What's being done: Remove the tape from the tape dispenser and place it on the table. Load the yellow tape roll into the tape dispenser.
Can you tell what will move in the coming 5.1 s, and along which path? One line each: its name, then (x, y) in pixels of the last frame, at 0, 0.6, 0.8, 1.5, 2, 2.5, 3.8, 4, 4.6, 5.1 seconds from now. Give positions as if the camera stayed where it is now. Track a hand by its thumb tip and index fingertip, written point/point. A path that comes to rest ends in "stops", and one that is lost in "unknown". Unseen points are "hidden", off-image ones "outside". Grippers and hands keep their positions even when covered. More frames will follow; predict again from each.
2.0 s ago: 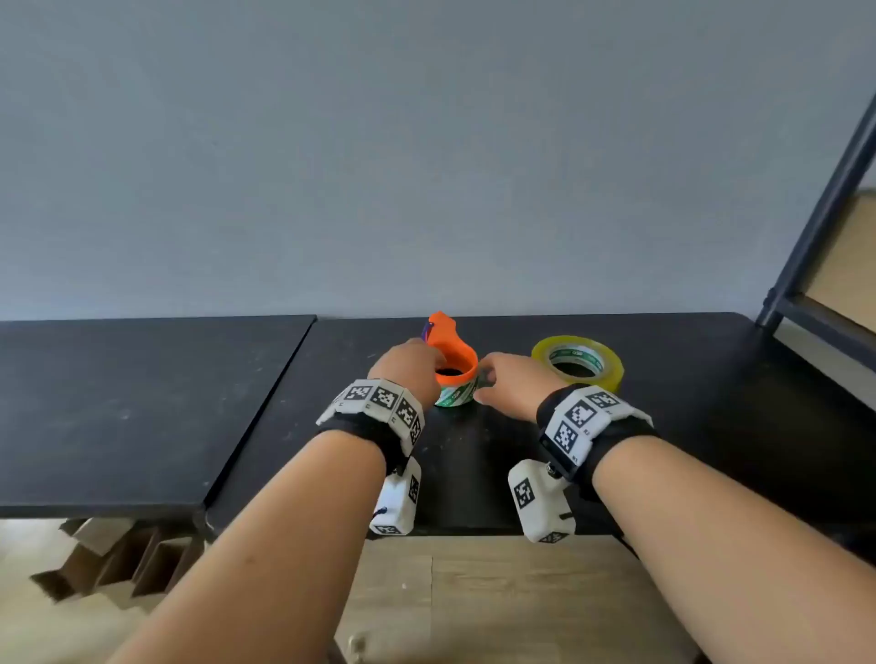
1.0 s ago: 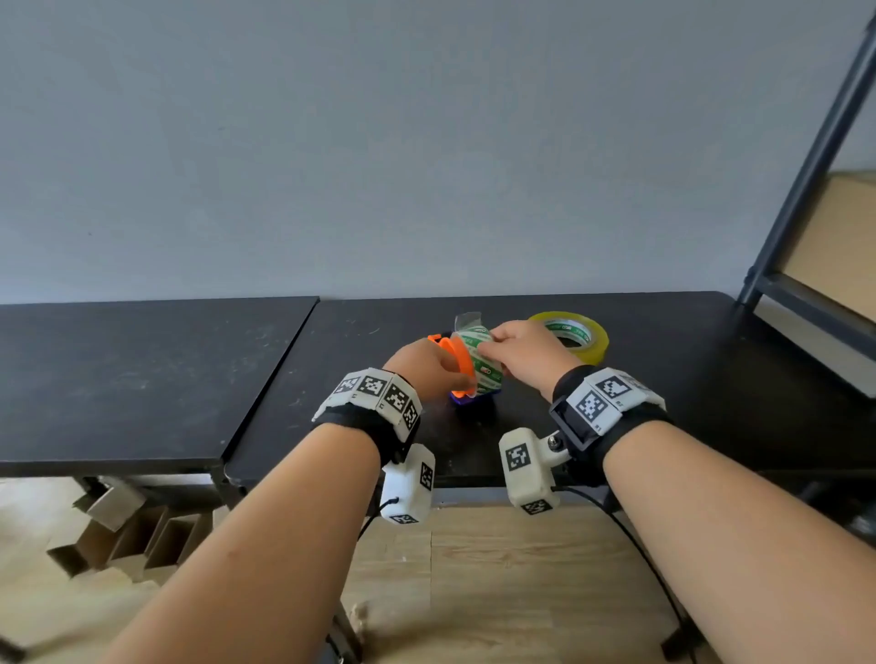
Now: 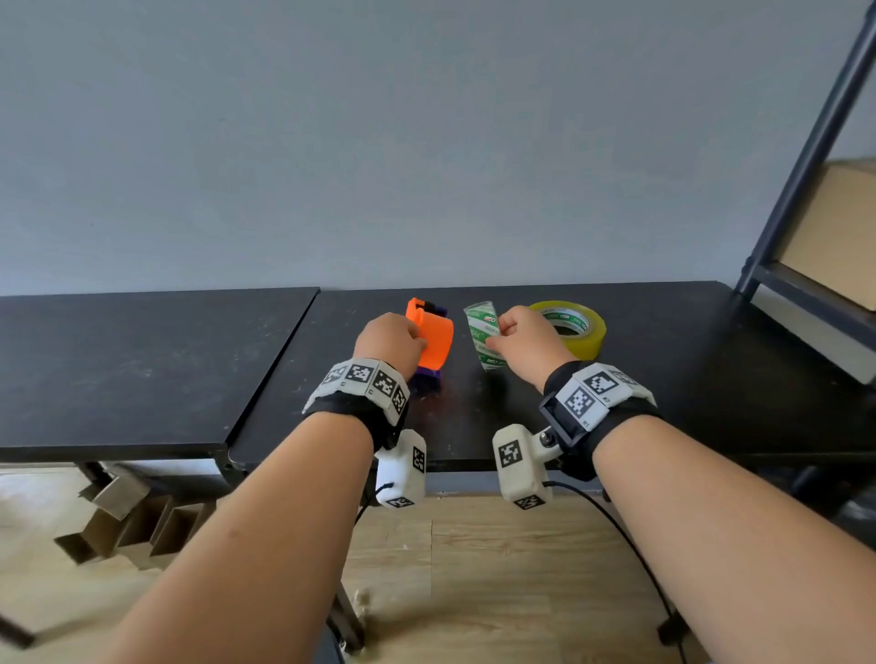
orange and purple tape dispenser: (430, 337) (440, 325) (445, 343) (445, 343) (451, 325) (447, 348) (412, 338) stops
thin green and white tape roll: (485, 335) (559, 324) (613, 332) (641, 347) (661, 358) stops
yellow tape roll: (571, 327) (571, 327) (571, 327) (571, 327) (571, 327) (571, 327) (551, 329) (562, 331) (559, 339) (535, 339)
left hand: (419, 340)/(417, 351) (483, 357)/(483, 346) (531, 347)/(532, 339) (518, 349)/(515, 342) (446, 342)/(457, 341) (402, 348)/(404, 334) (481, 331)/(489, 304) (521, 340)/(534, 322) (517, 349)/(535, 327) (489, 325)/(484, 326)
right hand: (487, 336)/(493, 333) (583, 340)/(566, 323) (636, 352)/(618, 332) (633, 348)/(622, 330) (547, 355)/(541, 338) (464, 358)/(470, 358) (572, 338)/(556, 340) (600, 340)/(584, 325) (563, 365)/(557, 345) (541, 361)/(546, 341)

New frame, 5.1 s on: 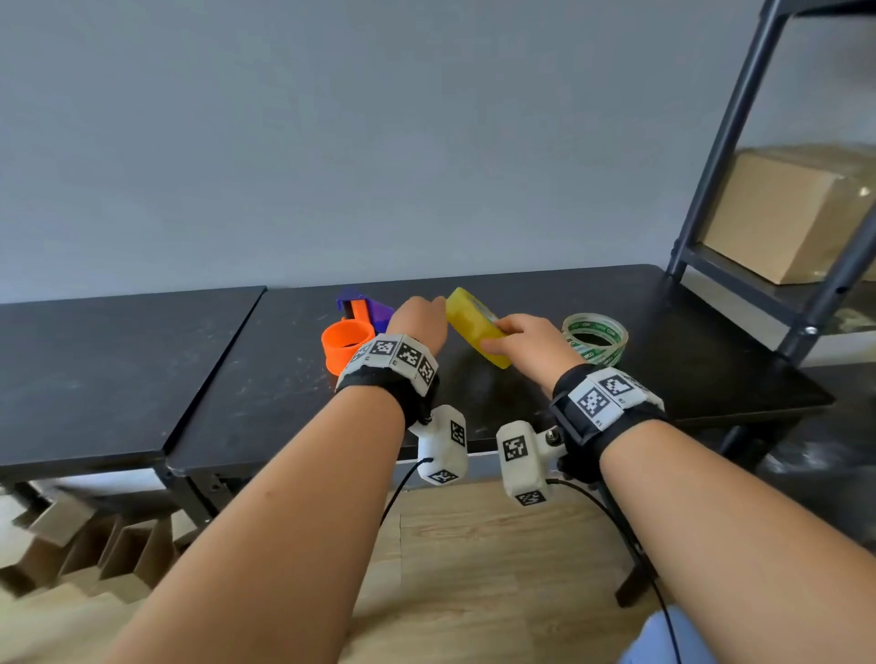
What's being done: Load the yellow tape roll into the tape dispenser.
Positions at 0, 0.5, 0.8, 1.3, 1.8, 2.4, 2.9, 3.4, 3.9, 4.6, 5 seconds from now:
left hand: (432, 314)/(429, 316) (473, 306)/(466, 290) (484, 314)/(479, 285) (486, 322)/(481, 287) (466, 290)/(455, 274) (471, 315)/(453, 274) (466, 310)/(460, 287) (465, 306)/(454, 281) (476, 321)/(464, 280) (463, 294)/(453, 278) (469, 306)/(449, 275)
right hand: (481, 346)/(488, 327) (483, 332)/(480, 329) (495, 309)/(487, 320) (494, 311)/(487, 318) (492, 324)/(488, 333) (486, 327)/(477, 325) (481, 337)/(475, 343) (486, 352)/(464, 336) (486, 340)/(465, 320) (481, 330)/(466, 329) (481, 319)/(478, 327)

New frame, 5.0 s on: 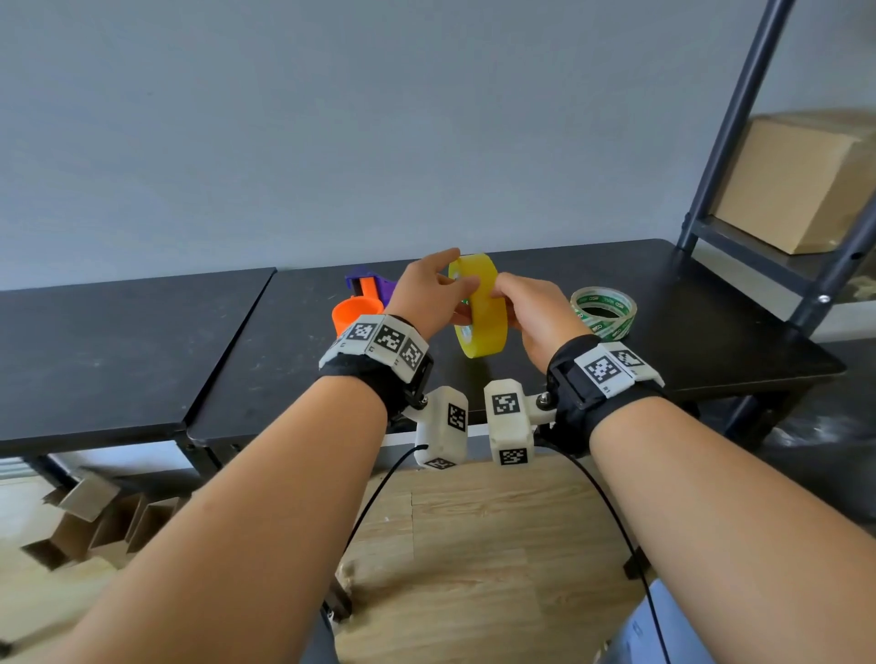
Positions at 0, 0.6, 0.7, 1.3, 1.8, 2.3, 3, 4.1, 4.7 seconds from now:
yellow tape roll: (479, 305) (481, 307) (485, 307) (482, 306) (481, 301) (484, 303) (482, 304) (495, 322) (494, 323)
left hand: (476, 278)/(456, 248) (470, 261)/(459, 250) (481, 270)/(467, 250) (466, 272)/(451, 260) (458, 264)/(443, 256) (473, 265)/(457, 248) (458, 266)/(445, 256) (465, 268)/(481, 261) (465, 267)/(473, 264)
right hand: (489, 290)/(486, 298) (490, 289)/(485, 298) (493, 281)/(486, 294) (491, 300)/(492, 299) (495, 282)/(485, 297) (500, 295)/(499, 296) (509, 325)/(480, 292) (495, 307)/(497, 306) (489, 307)/(491, 309)

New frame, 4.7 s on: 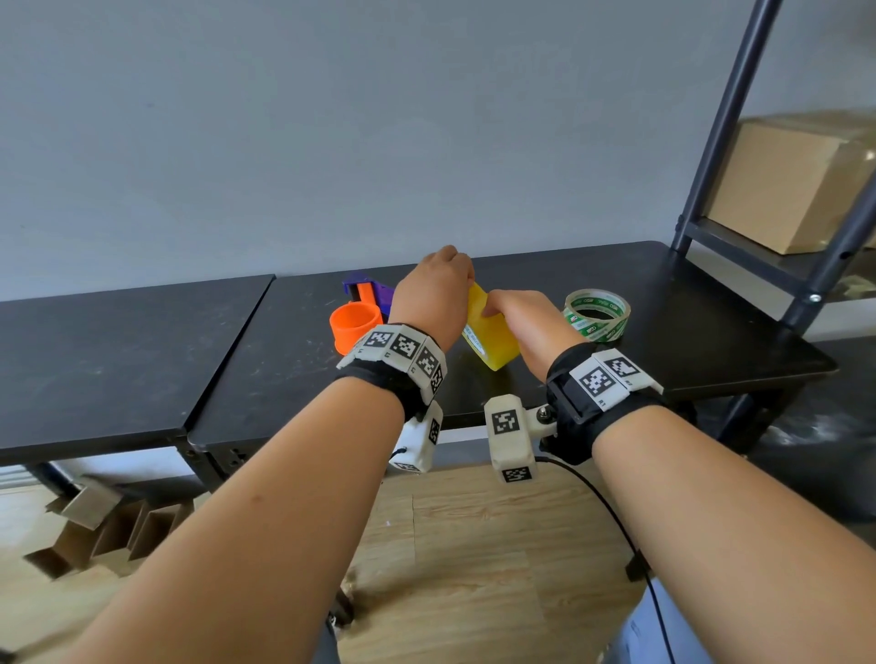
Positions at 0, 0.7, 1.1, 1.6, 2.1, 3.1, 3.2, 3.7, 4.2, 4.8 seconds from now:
left hand: (459, 272)/(467, 268) (447, 272)/(461, 252) (472, 270)/(479, 265) (460, 264)/(461, 262) (452, 258)/(456, 258) (463, 262)/(466, 263) (461, 261)/(463, 262) (455, 253)/(460, 256) (461, 253)/(474, 251) (461, 239)/(471, 240)
right hand: (483, 310)/(485, 312) (485, 301)/(484, 306) (492, 303)/(488, 308) (472, 326)/(467, 320) (477, 304)/(474, 307) (500, 293)/(509, 293) (502, 292)/(512, 294) (504, 277)/(507, 304) (506, 281)/(509, 300) (503, 271)/(506, 304)

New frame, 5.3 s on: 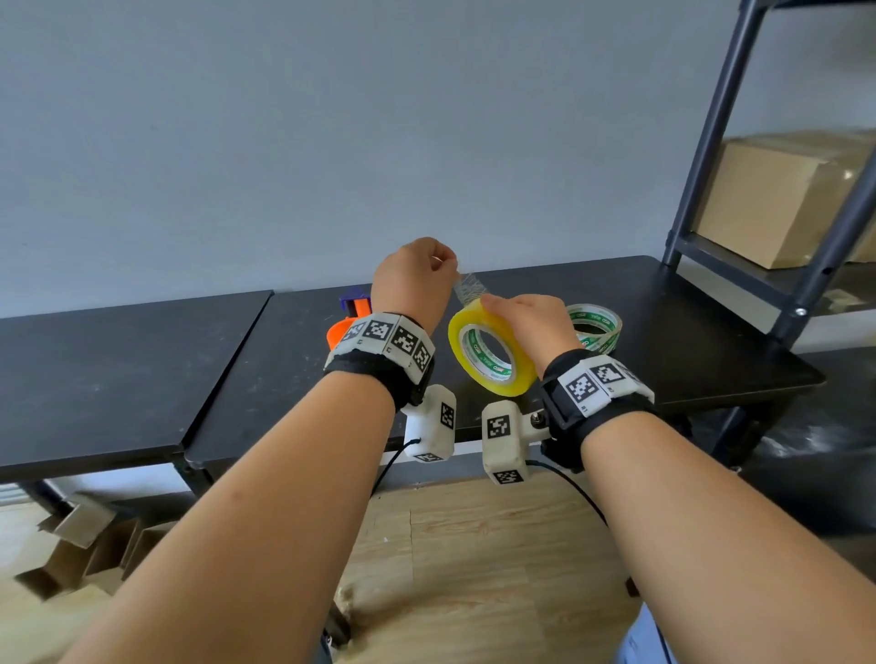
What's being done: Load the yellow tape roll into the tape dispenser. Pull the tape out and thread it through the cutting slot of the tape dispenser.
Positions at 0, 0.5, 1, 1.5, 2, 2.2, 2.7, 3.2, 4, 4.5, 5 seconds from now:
orange and purple tape dispenser: (349, 320) (349, 320) (349, 320) (349, 320) (349, 320) (349, 320) (349, 320) (349, 320) (370, 313) (406, 321) (422, 339)
yellow tape roll: (491, 348) (491, 356) (458, 345) (376, 317) (357, 314) (353, 322) (349, 327) (353, 347) (361, 333) (393, 328) (412, 334)
left hand: (448, 257)/(454, 259) (440, 240)/(446, 215) (433, 330)/(434, 312) (349, 294)/(351, 284) (329, 298)/(329, 296) (327, 303)/(314, 299) (318, 301)/(311, 295) (331, 317)/(328, 322) (348, 307)/(335, 294) (399, 300)/(390, 275) (412, 322)/(406, 276)
right hand: (481, 292)/(489, 317) (490, 307)/(476, 303) (467, 284)/(460, 283) (402, 271)/(389, 284) (372, 298)/(377, 300) (365, 297)/(370, 298) (369, 311)/(372, 315) (371, 320)/(382, 293) (365, 325)/(390, 331) (400, 341)/(423, 353) (470, 316)/(466, 306)

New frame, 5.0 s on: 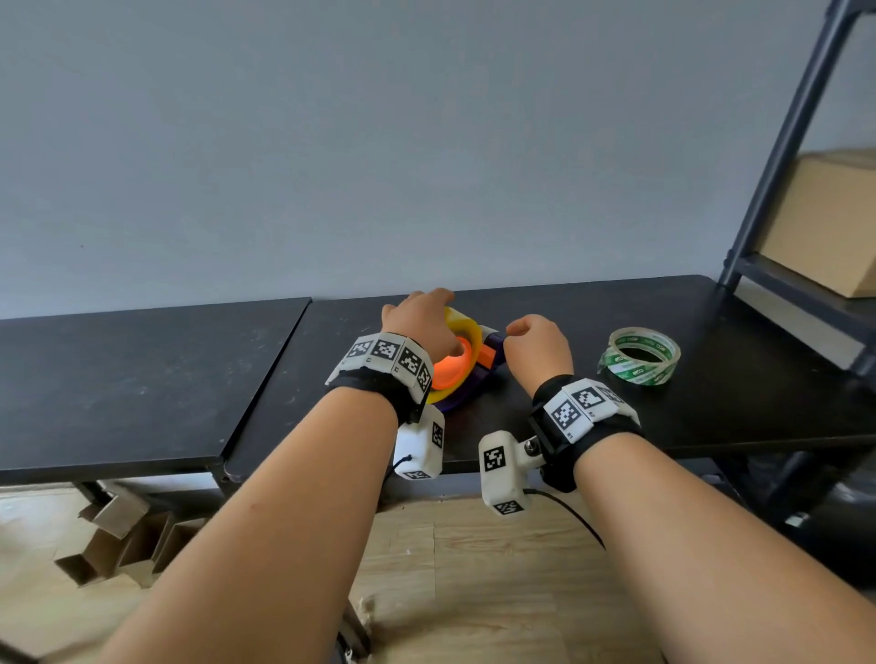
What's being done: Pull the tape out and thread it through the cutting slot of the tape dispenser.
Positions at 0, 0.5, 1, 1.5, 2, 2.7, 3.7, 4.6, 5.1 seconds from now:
orange and purple tape dispenser: (469, 363) (479, 383) (487, 349) (475, 340) (483, 340) (477, 337) (471, 328) (466, 332) (458, 333)
yellow tape roll: (456, 355) (462, 366) (466, 349) (460, 344) (467, 344) (464, 341) (454, 338) (446, 341) (438, 343)
left hand: (458, 342)/(452, 293) (449, 342)/(462, 321) (444, 341)/(462, 308) (451, 356)/(445, 317) (461, 359)/(450, 327) (464, 355)/(452, 326) (458, 349)/(435, 322) stops
right hand: (517, 337)/(512, 326) (513, 347)/(510, 363) (509, 331)/(511, 331) (482, 325)/(487, 326) (496, 330)/(500, 334) (503, 319)/(504, 333) (514, 294)/(514, 306) (501, 313)/(502, 312) (524, 334)/(517, 330)

